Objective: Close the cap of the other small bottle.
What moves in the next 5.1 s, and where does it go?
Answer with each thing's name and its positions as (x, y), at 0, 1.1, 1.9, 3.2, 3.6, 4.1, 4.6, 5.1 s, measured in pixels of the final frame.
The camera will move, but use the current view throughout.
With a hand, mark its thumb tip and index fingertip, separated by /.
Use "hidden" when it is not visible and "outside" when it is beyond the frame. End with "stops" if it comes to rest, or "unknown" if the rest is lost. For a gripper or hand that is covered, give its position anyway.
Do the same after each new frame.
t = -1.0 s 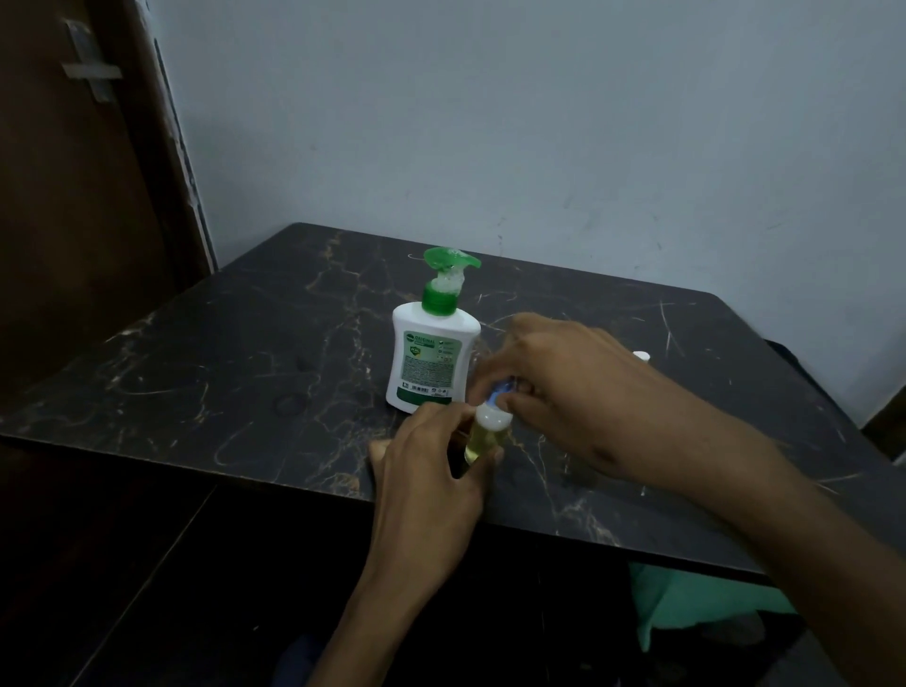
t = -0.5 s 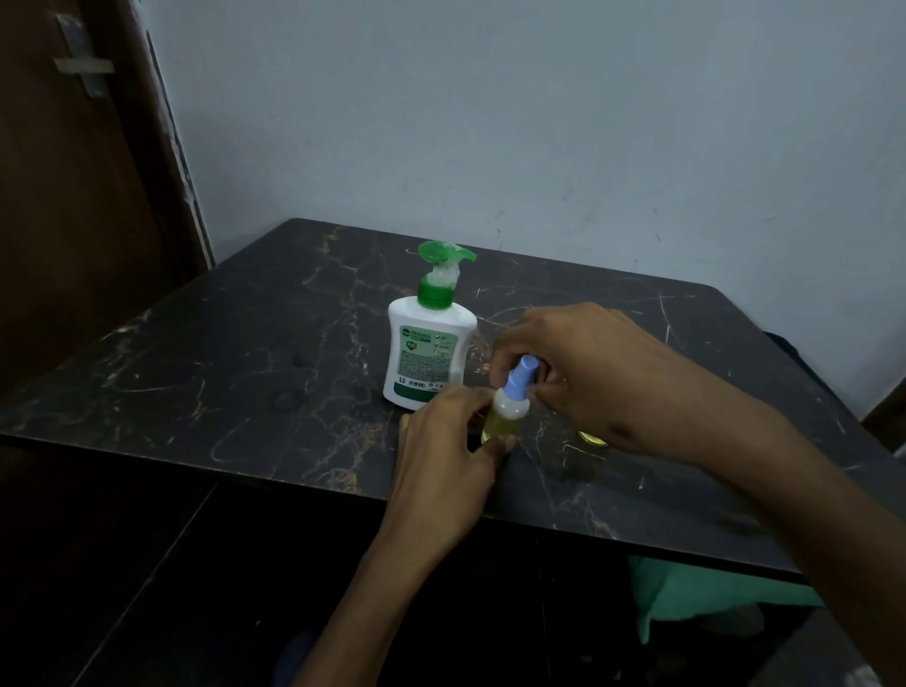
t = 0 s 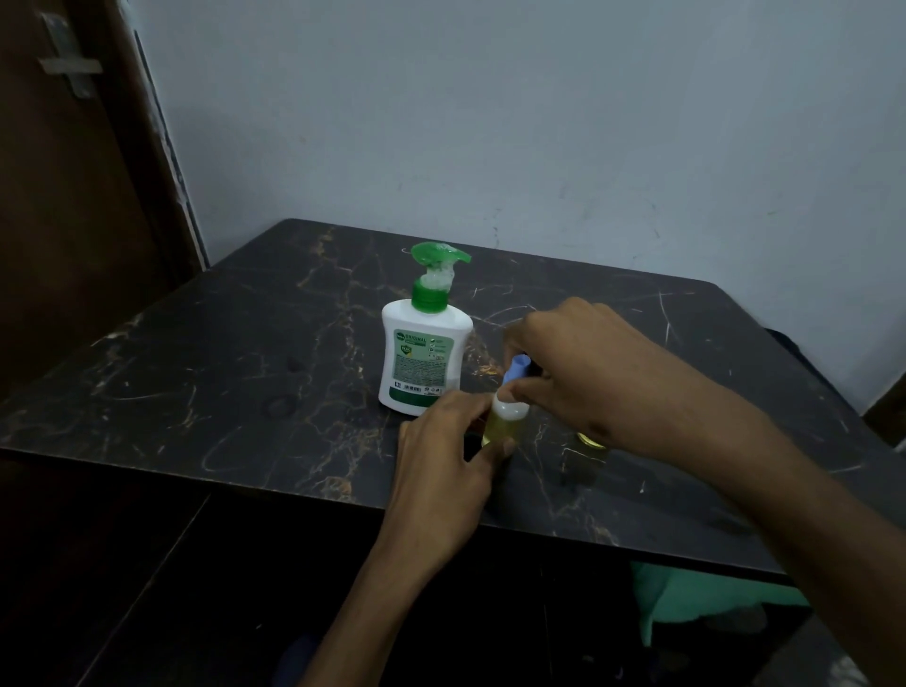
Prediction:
small spray bottle with blue cap: (507, 412) (510, 418) (506, 412) (510, 410) (533, 399) (547, 364) (545, 346) (544, 347)
small spray bottle with white cap: (593, 435) (593, 435) (593, 435) (593, 435) (614, 403) (585, 370) (580, 351) (582, 351)
left hand: (513, 438)/(511, 404) (514, 438)/(507, 404) (514, 438)/(506, 406) (516, 440)/(512, 408) (538, 426)/(534, 410) (549, 387)/(544, 378) (547, 370)/(544, 360) (547, 409)/(516, 348)
right hand: (495, 382)/(514, 373) (479, 384)/(538, 373) (538, 396)/(484, 378) (664, 412)/(683, 383) (597, 435)/(614, 398) (567, 396)/(581, 369) (566, 374)/(579, 347) (601, 407)/(627, 364)

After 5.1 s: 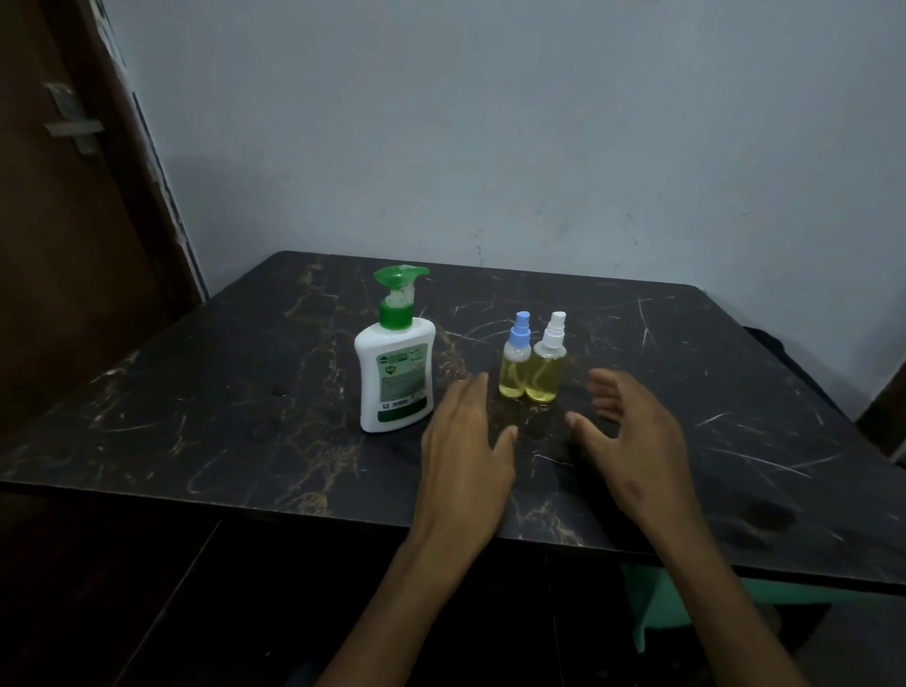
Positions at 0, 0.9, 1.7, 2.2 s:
white soap bottle with green pump: (396, 364) (399, 358) (389, 329) (404, 330)
left hand: (514, 419)/(483, 362) (392, 395)/(378, 357) (377, 360)/(374, 327) (388, 365)/(389, 334)
right hand: (570, 414)/(594, 371) (543, 459)/(545, 421) (548, 395)/(558, 364) (541, 393)/(549, 364)

